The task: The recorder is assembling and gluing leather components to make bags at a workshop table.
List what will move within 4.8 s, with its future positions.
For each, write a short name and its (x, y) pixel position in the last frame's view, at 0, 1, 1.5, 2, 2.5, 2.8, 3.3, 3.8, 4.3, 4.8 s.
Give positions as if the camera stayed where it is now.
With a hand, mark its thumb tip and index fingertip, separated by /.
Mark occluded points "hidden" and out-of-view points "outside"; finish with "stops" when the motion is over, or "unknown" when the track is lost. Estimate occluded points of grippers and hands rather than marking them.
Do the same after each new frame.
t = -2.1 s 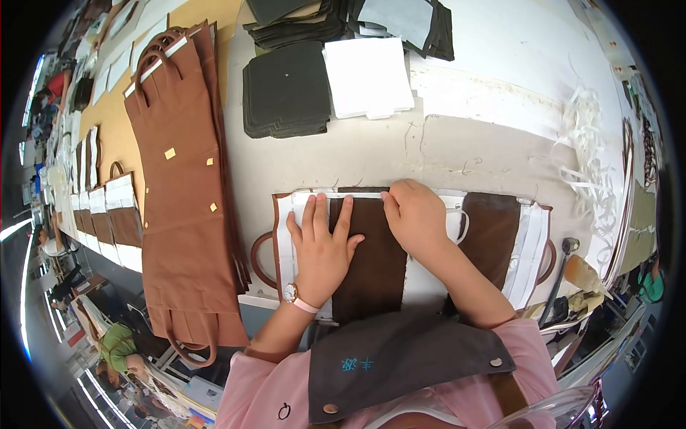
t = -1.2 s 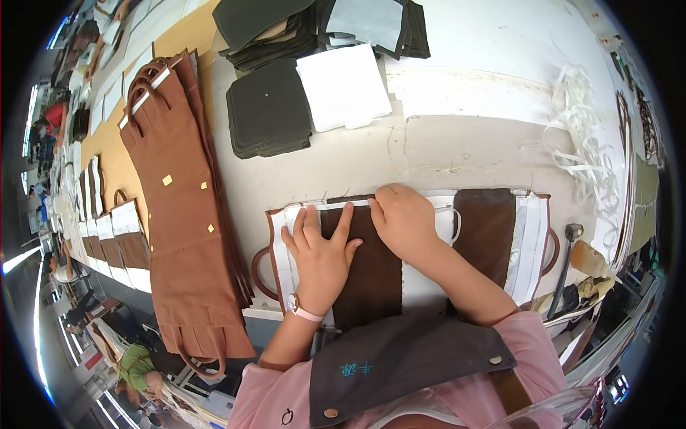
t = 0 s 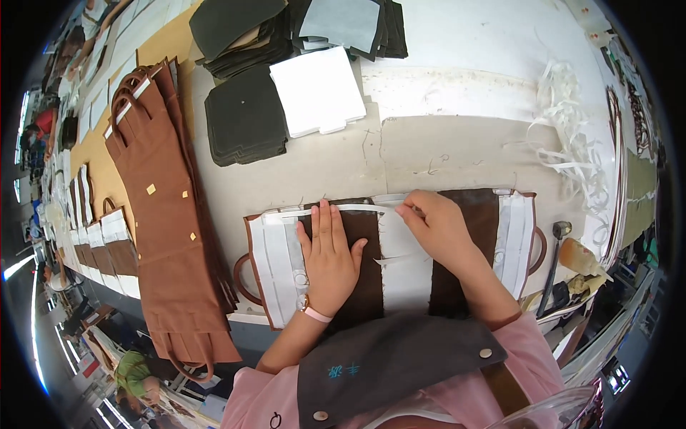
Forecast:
thin white tape strip: (379, 209) (388, 204) (385, 201) (405, 203) (418, 200) (402, 201) stops
left hand: (359, 239)/(332, 206) (373, 243)/(366, 208) (354, 238)/(346, 208) (393, 238)/(388, 204) (406, 235)/(413, 202) (424, 235)/(431, 201) (427, 226)/(444, 199) (428, 230)/(444, 204) (429, 229)/(447, 202) (436, 220)/(462, 196)
right hand: (400, 211)/(412, 212) (401, 199)/(414, 205) (397, 201)/(410, 203) (455, 206)/(465, 212) (454, 195)/(464, 200) (453, 195)/(462, 200) (454, 196)/(466, 202) (491, 203)/(496, 204) (487, 200)/(495, 201) (484, 199)/(492, 200)

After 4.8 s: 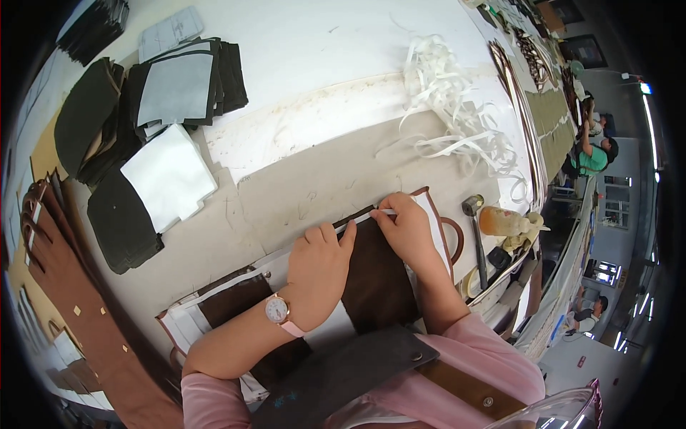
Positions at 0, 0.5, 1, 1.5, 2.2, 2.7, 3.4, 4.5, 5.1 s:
thin white tape strip: (292, 251) (303, 248) (286, 254) (278, 254) (282, 256) (283, 255) (286, 252) (285, 232) (283, 235)
left hand: (328, 257)/(346, 223) (345, 251)/(360, 220) (341, 238)/(372, 215) (341, 236)/(369, 214) (341, 244)/(372, 216) (348, 237)/(375, 212) (360, 227)/(389, 210) (390, 199)/(391, 197) (391, 198)/(392, 195)
right hand: (374, 213)/(384, 211) (394, 219)/(404, 215) (396, 207)/(404, 207) (395, 211)/(402, 210) (393, 209)/(401, 207) (400, 210)/(406, 210) (407, 210)/(413, 209) (394, 227)/(400, 205) (393, 226)/(403, 201)

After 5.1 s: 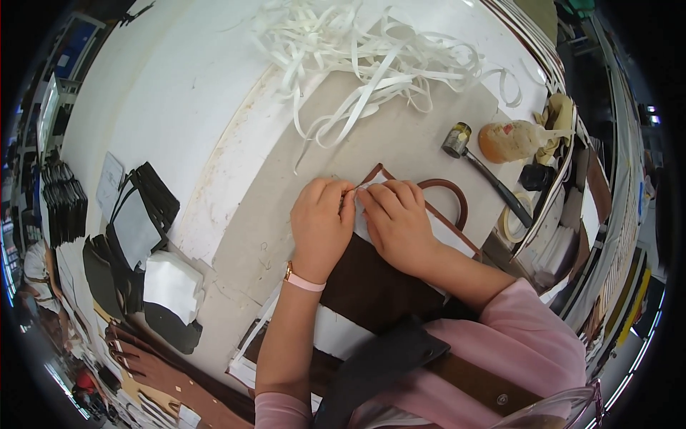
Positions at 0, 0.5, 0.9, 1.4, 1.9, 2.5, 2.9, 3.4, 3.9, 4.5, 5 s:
thin white tape strip: (292, 266) (292, 270) (291, 271) (292, 272) (294, 278) (288, 285) stops
left hand: (350, 194)/(347, 191) (352, 194)/(348, 192) (353, 191)/(347, 190) (356, 191)/(349, 190) (346, 288)/(323, 257) (340, 304)/(306, 278) (328, 311)/(294, 289) (322, 317)/(288, 298) (286, 350)/(251, 346) (278, 354)/(245, 347) (283, 359)/(246, 351)
right hand: (372, 218)/(362, 191) (372, 218)/(365, 191) (371, 218)/(362, 190) (371, 215)/(366, 191) (372, 226)/(360, 195) (339, 259)/(319, 242) (344, 251)/(329, 243) (342, 248)/(325, 243) (290, 347)/(260, 341) (289, 334)/(268, 333) (281, 324)/(267, 331)

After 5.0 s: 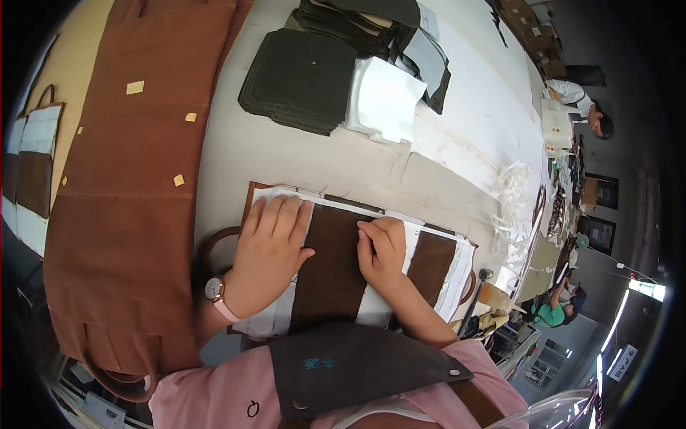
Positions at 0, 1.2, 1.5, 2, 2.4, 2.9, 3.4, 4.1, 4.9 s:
left hand: (307, 253)/(307, 206) (292, 247)/(288, 203) (281, 239)/(273, 199) (276, 228)/(268, 195) (267, 230)/(270, 194) (263, 227)/(268, 196) (273, 226)/(273, 191) (284, 232)/(284, 196) (292, 237)/(296, 202)
right hand: (360, 233)/(359, 224) (302, 201)/(296, 194) (303, 211)/(290, 196) (300, 214)/(284, 196) (297, 214)/(284, 199) (297, 214)/(283, 199) (308, 212)/(294, 195) (308, 208)/(306, 190) (318, 219)/(306, 204)

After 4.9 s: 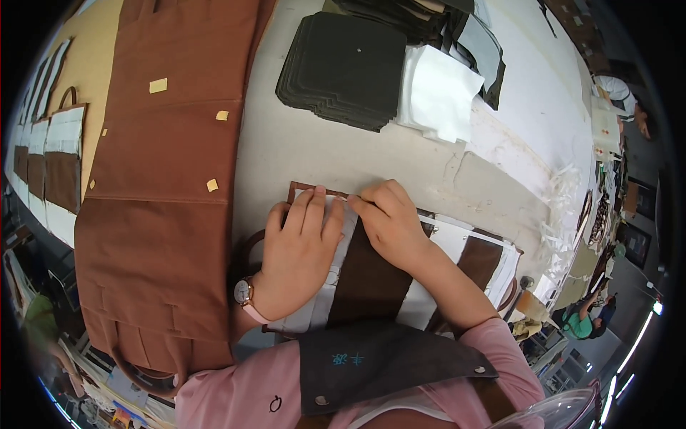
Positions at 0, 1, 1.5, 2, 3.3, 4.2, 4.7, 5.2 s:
left hand: (335, 237)/(341, 201) (343, 250)/(355, 204) (345, 244)/(355, 199) (345, 242)/(341, 200) (362, 236)/(372, 210) (367, 236)/(379, 208) (360, 232)/(362, 204) (391, 248)/(402, 217)
right hand: (365, 218)/(352, 203) (379, 210)/(374, 201) (377, 219)/(369, 205) (372, 213)/(369, 199) (399, 211)/(403, 206) (397, 225)/(391, 218) (395, 226)/(384, 208) (409, 215)/(411, 211)

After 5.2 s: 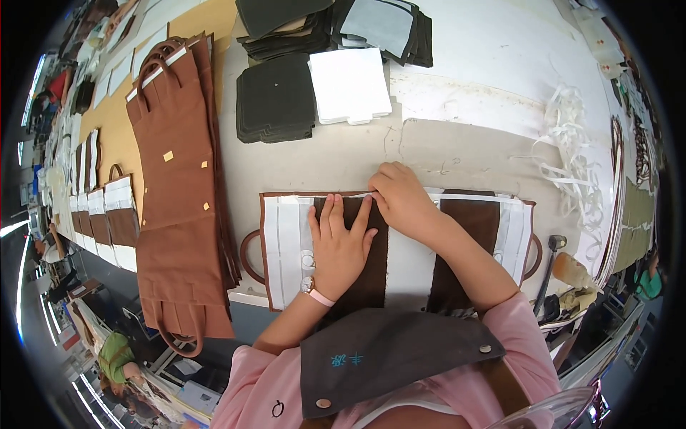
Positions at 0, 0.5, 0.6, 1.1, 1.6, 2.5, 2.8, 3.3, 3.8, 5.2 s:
left hand: (371, 230)/(368, 199) (367, 223)/(361, 196) (368, 223)/(360, 195) (378, 231)/(369, 201) (382, 227)/(378, 198) (385, 225)/(373, 197) (386, 223)/(382, 194) (382, 218)/(390, 193) (406, 218)/(408, 192) (427, 208)/(437, 194)
right hand: (377, 196)/(377, 192) (387, 208)/(375, 198) (385, 212)/(374, 199) (387, 198)/(381, 191) (396, 204)/(386, 197) (405, 201)/(398, 191) (399, 207)/(389, 198) (422, 205)/(412, 196) (437, 201)/(435, 199) (455, 201)/(452, 196)

